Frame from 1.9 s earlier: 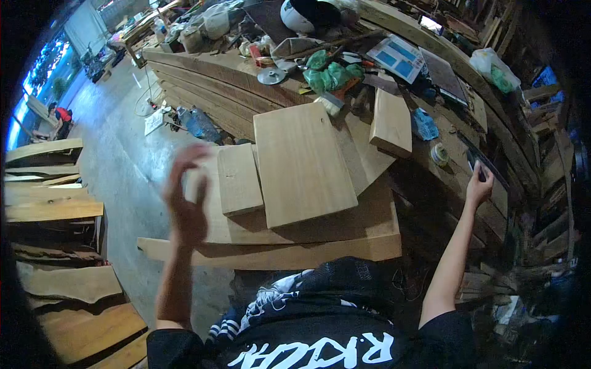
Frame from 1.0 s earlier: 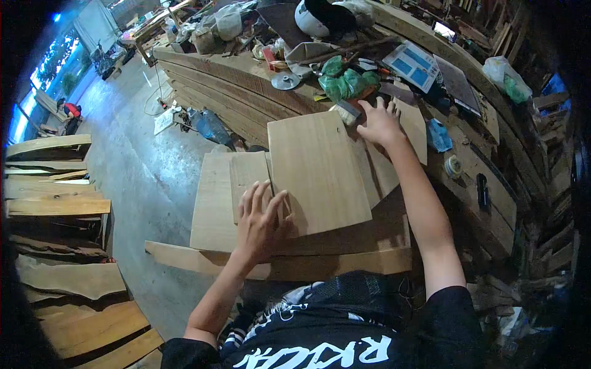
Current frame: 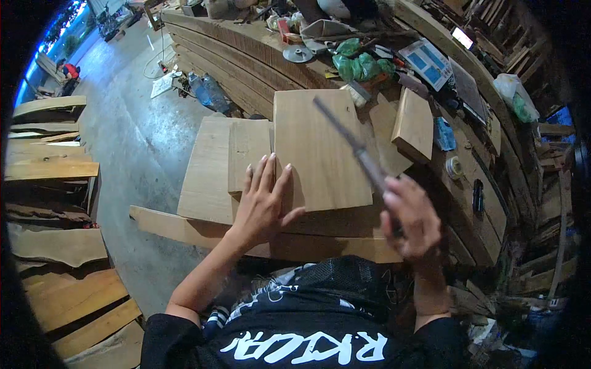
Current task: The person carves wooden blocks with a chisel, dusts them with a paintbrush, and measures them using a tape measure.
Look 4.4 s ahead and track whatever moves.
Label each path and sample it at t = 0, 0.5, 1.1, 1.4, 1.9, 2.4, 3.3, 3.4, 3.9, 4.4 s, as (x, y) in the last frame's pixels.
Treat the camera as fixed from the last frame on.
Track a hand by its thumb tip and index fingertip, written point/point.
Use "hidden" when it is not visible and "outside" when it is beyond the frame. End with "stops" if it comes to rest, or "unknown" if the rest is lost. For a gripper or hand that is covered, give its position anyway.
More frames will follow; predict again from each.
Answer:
chisel with dark wooden handle: (364, 159) (344, 188) (298, 166) (304, 165) (353, 150) (374, 127) (379, 152) stops
small rectangular wooden block: (249, 150) (249, 150) (249, 150) (256, 157) (241, 139) (246, 137) (247, 129) (266, 111) (325, 113) (320, 113)
wide rectangular wooden board: (320, 149) (320, 149) (320, 149) (320, 149) (320, 149) (320, 149) (324, 155) (322, 157) (327, 160) (321, 206)
left hand: (300, 207)/(288, 166) (314, 221)/(295, 174) (272, 196)/(256, 129) (274, 192)/(257, 131) (257, 170)/(234, 133) (259, 165)/(241, 131) (243, 159)/(227, 118) (255, 149)/(247, 101) (295, 137)/(323, 97) (292, 238)/(305, 203)
right hand: (384, 207)/(389, 191) (362, 236)/(370, 212) (334, 214)/(323, 199) (329, 199)/(331, 186) (363, 186)/(364, 174) (387, 172)/(386, 162) (323, 200)/(338, 165) (314, 211)/(333, 167) (318, 219)/(340, 161) (382, 176)/(393, 161)

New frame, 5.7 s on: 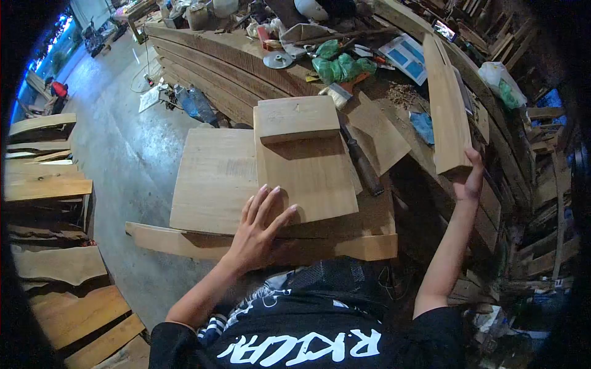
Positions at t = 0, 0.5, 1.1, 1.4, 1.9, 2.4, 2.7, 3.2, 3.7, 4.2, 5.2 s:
chisel with dark wooden handle: (356, 152) (356, 152) (356, 152) (356, 152) (375, 149) (390, 146) (414, 158) (403, 165) (287, 165) (279, 200) (281, 194)
long tapered wooden block: (448, 109) (308, 181) (294, 181) (297, 174) (303, 171) (302, 170) (296, 168) (279, 164) (254, 166) stops
left hand: (291, 240)/(295, 205) (258, 208)/(201, 154) (236, 208)/(223, 151) (247, 209)/(231, 172) (249, 207)/(234, 162) (255, 204)/(239, 162) (246, 204)/(231, 163) (231, 199)/(215, 159) (308, 185)/(306, 140) (317, 204)/(293, 199) (294, 212)/(288, 189)
right hand: (470, 148)/(463, 138) (383, 260)/(372, 198) (363, 214)/(339, 179) (362, 194)/(344, 162) (373, 201)/(377, 170) (422, 175)/(425, 163) (461, 192)/(462, 179) (453, 215)/(467, 188) (317, 223)/(339, 181) (311, 147)/(316, 128) (282, 106)/(291, 101)

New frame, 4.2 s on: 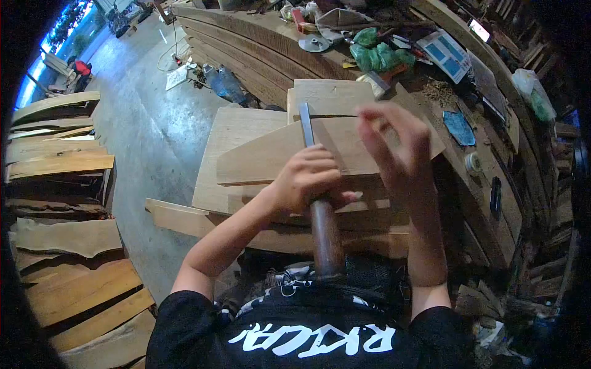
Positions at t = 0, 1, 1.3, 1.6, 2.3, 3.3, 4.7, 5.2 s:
chisel with dark wooden handle: (317, 189) (319, 183) (314, 189) (311, 195) (309, 184) (320, 211) (264, 189) (264, 181)
left hand: (352, 196)/(328, 188) (327, 202)/(323, 177) (328, 190)/(320, 172) (326, 203)/(319, 180) (332, 203)/(311, 166) (340, 219)/(324, 215) (270, 202)/(264, 168) (270, 180)/(265, 143)
right hand: (356, 135)/(360, 115) (319, 90)/(329, 85) (320, 93)/(328, 88) (320, 92)/(329, 86) (322, 92)/(331, 83) (321, 93)/(331, 86) (322, 90)/(335, 84) (327, 82)/(341, 80)

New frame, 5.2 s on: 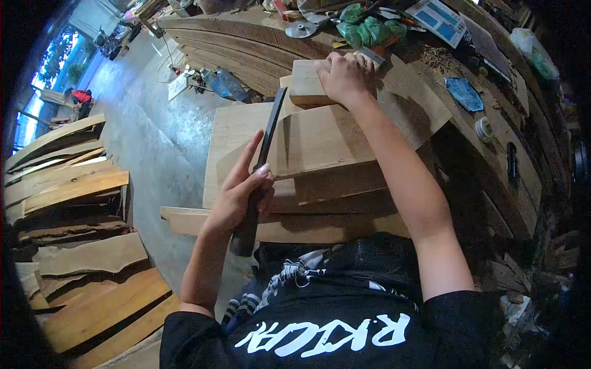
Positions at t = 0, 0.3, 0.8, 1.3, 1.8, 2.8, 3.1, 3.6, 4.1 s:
chisel with dark wooden handle: (260, 173) (264, 170) (265, 159) (275, 136) (271, 145) (282, 122) (274, 139) (264, 165) (270, 148)
left hand: (267, 171)/(260, 135) (272, 170)/(267, 136) (273, 154)/(270, 122) (284, 129)/(278, 100) (281, 137)/(276, 108) (294, 113)/(287, 86) (286, 136)/(280, 106) (273, 161)/(269, 127) (280, 143)/(275, 113)

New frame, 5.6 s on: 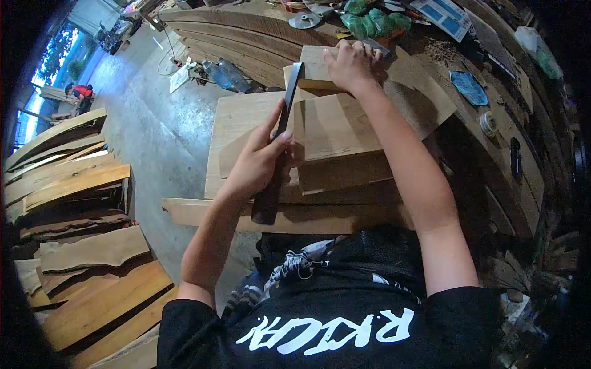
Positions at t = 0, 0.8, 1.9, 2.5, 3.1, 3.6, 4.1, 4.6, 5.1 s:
chisel with dark wooden handle: (280, 138) (276, 142) (290, 90) (402, 96) (428, 135) (421, 157) (410, 139) (407, 142) (408, 136)
left hand: (290, 135)/(283, 104) (286, 140)/(273, 108) (302, 85)/(258, 58) (399, 97)/(364, 36) (351, 76)/(328, 51) stops
right hand: (326, 52)/(342, 48) (326, 53)/(343, 47) (301, 166)/(319, 93) (392, 134)/(389, 122) (432, 166)/(439, 149) (425, 182)/(428, 157) (414, 155)/(416, 132) (410, 158)/(413, 133) (411, 154)/(415, 128)

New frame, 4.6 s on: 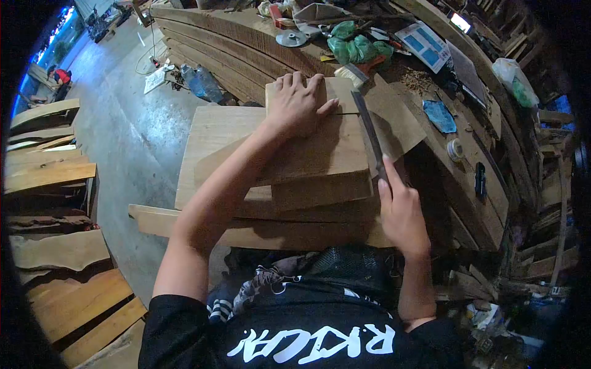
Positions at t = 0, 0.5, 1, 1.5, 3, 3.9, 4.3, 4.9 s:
chisel with dark wooden handle: (380, 166) (381, 161) (381, 159) (381, 151) (398, 161) (393, 164) (392, 165) (392, 160)
small rectangular wooden block: (314, 98) (315, 97) (315, 97) (316, 96) (332, 135) (334, 153) (332, 153) (325, 145)
left hand: (336, 101)/(319, 72) (335, 101)/(317, 75) (336, 101)/(318, 74) (335, 102)/(318, 74) (348, 149)/(327, 109) (354, 171)/(336, 124) (360, 158)/(336, 113) (355, 163)/(323, 103)
right hand: (383, 181)/(387, 158) (384, 177)/(389, 154) (384, 174)/(388, 152) (383, 166)/(387, 144) (385, 177)/(388, 172) (369, 194)/(385, 167) (368, 198)/(383, 168) (385, 175)/(383, 162)

